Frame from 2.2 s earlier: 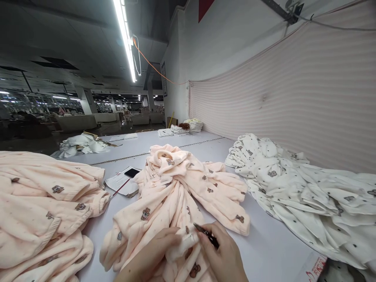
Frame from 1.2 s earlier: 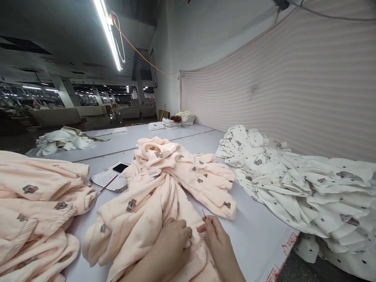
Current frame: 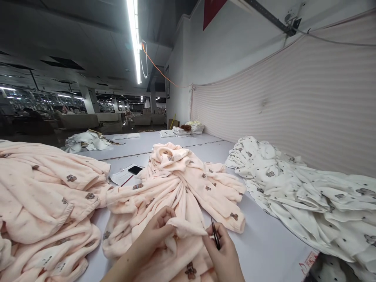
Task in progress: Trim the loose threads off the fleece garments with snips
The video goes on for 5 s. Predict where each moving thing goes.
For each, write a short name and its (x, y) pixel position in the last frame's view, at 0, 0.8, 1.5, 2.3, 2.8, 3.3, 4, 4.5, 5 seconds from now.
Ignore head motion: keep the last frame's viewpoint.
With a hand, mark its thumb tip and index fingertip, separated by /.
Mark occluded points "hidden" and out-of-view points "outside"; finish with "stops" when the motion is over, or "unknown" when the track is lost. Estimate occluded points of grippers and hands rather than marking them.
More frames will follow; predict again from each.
black thread snips: (216, 233) (204, 235) (200, 255) (204, 254) (217, 243) (219, 240) (204, 247) (205, 244) (191, 255)
bundle of pink bear-print fleece garments: (176, 205) (177, 207) (176, 209) (177, 210) (178, 210) (178, 213) (172, 213) (172, 210) (172, 208)
left hand: (180, 226)/(176, 223) (183, 234)/(183, 223) (167, 248)/(173, 261) (171, 247)/(177, 260) (160, 219)/(163, 221) (157, 201)/(162, 208) (168, 239)/(171, 250) (164, 256)/(172, 256) (164, 252)/(172, 255)
right hand: (201, 234)/(205, 239) (197, 234)/(196, 232) (195, 257)/(191, 250) (201, 254)/(197, 254) (211, 241)/(209, 247) (222, 238)/(219, 255) (195, 244)/(194, 255) (198, 240)/(195, 239) (186, 255)/(182, 257)

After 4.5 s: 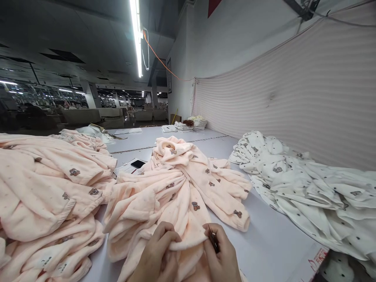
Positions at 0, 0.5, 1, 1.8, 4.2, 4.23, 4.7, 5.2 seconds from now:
black thread snips: (214, 240) (199, 249) (202, 246) (202, 237) (228, 243) (228, 243) (231, 255) (230, 247)
bundle of pink bear-print fleece garments: (178, 204) (178, 202) (179, 202) (180, 201) (182, 203) (182, 203) (185, 201) (187, 202)
left hand: (172, 250)/(180, 251) (171, 246)/(179, 250) (170, 245)/(177, 249) (180, 218)/(179, 217) (174, 214)/(181, 203) (177, 220)/(186, 212) (184, 203)/(189, 198) (213, 260)/(207, 258)
right hand: (207, 235)/(203, 234) (194, 250)/(190, 252) (197, 256)/(192, 242) (197, 237)/(194, 230) (222, 242)/(221, 247) (223, 241)/(221, 245) (221, 256)/(215, 245) (221, 245)/(217, 248)

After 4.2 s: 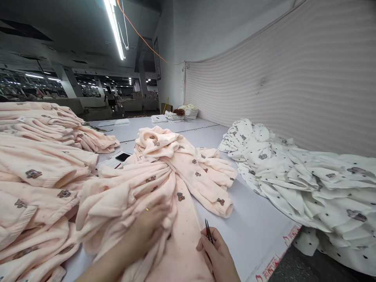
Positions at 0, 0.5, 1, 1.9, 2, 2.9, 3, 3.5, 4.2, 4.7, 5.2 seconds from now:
black thread snips: (209, 233) (210, 245) (208, 238) (202, 242) (202, 239) (199, 229) (201, 235) (192, 245) (197, 231) (201, 268) (204, 250)
bundle of pink bear-print fleece garments: (162, 197) (167, 194) (167, 196) (168, 196) (168, 196) (167, 197) (166, 198) (167, 199) (168, 202) stops
left hand: (156, 215)/(166, 206) (167, 196)/(173, 190) (191, 252)/(185, 251) (183, 250)/(182, 247) (182, 251)/(180, 240) (176, 265)/(186, 238) (178, 262)/(186, 237) (183, 257)/(187, 247) (193, 254)/(199, 246) (187, 218)/(188, 202) (170, 267)/(169, 254)
right hand: (203, 231)/(202, 234) (200, 247)/(195, 236) (199, 238)/(196, 240) (195, 248)/(189, 239) (199, 249)/(192, 238) (194, 229)/(187, 225) (194, 237)/(187, 228) (194, 248)/(187, 239) (189, 233)/(189, 242) outside/(189, 274) (201, 254)/(195, 251)

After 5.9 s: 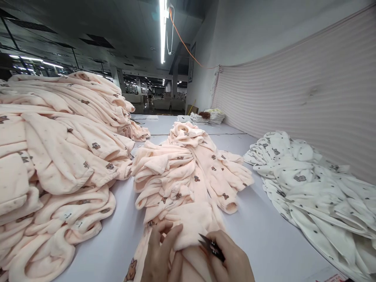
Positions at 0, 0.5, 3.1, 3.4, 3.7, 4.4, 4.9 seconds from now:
black thread snips: (211, 247) (205, 243) (225, 256) (222, 234) (216, 245) (229, 248) (226, 251)
left hand: (180, 250)/(181, 229) (183, 236)/(196, 235) (197, 216)/(202, 225) (200, 212)/(199, 218) (201, 210)/(202, 210) (196, 257)/(195, 258) unknown
right hand: (216, 252)/(205, 247) (202, 246)/(196, 232) (211, 253)/(209, 242) (209, 229)/(207, 234) (203, 260)/(201, 240) (218, 249)/(214, 253) unknown

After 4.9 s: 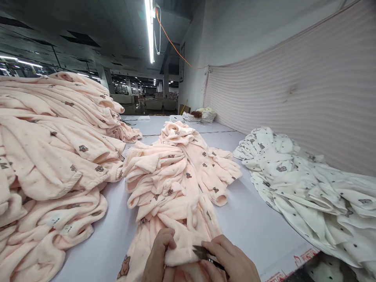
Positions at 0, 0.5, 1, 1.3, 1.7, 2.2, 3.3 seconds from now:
black thread snips: (212, 236) (209, 239) (206, 242) (205, 241) (201, 239) (203, 270) (214, 239)

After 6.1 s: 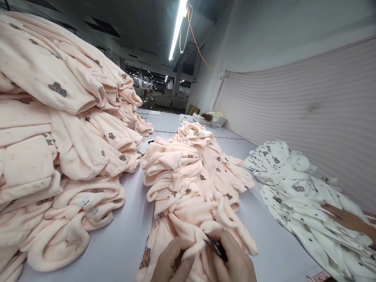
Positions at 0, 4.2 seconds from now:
bundle of pink bear-print fleece garments: (194, 194) (186, 192)
left hand: (190, 251)/(191, 246) (168, 257)/(172, 256)

